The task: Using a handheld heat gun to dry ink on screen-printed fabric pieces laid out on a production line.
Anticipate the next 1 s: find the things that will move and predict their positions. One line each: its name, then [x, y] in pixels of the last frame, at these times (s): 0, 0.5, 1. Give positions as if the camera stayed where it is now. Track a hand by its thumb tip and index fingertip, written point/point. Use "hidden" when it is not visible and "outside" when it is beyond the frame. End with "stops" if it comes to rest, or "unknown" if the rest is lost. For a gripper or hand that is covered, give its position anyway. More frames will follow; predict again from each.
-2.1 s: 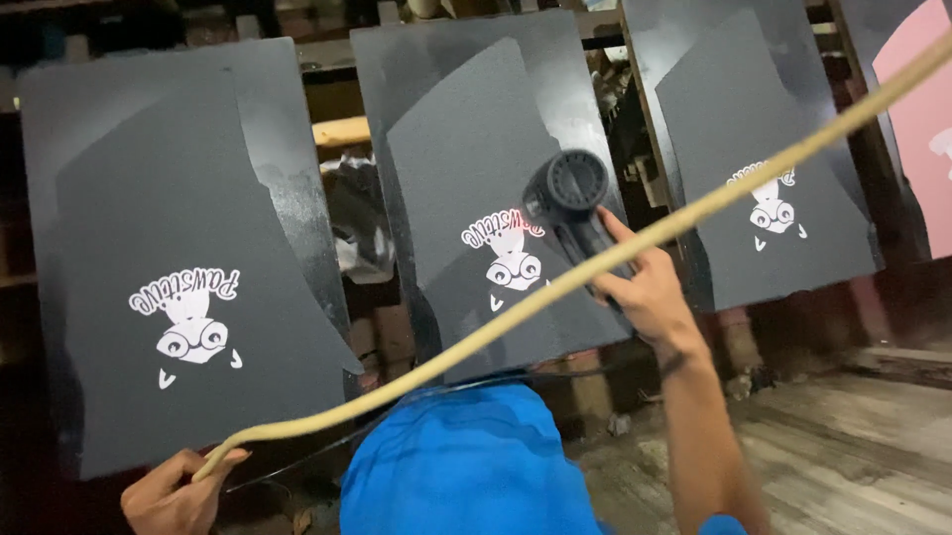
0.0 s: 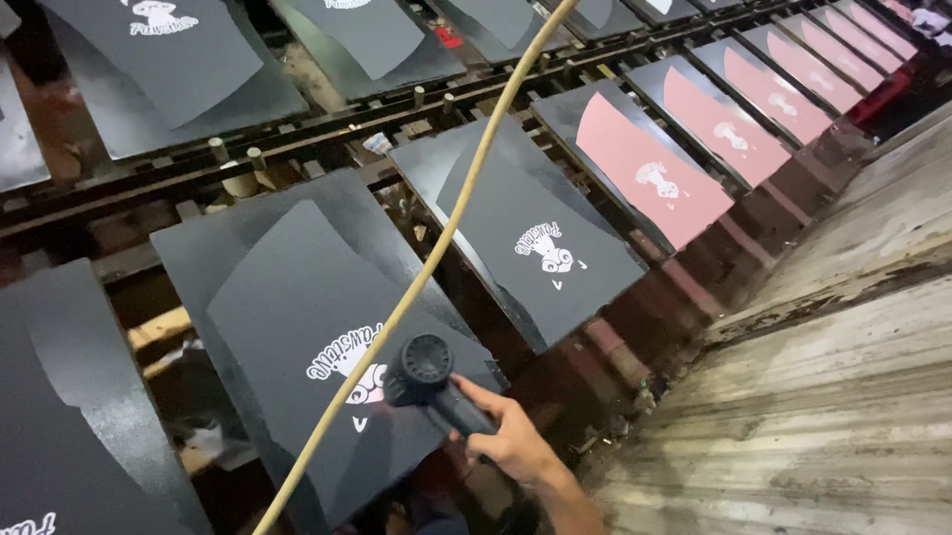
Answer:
black handheld heat gun: [431, 383] [188, 514] [346, 386]
right hand: [469, 446]/[447, 372] outside/[215, 504] [395, 433]/[363, 370]

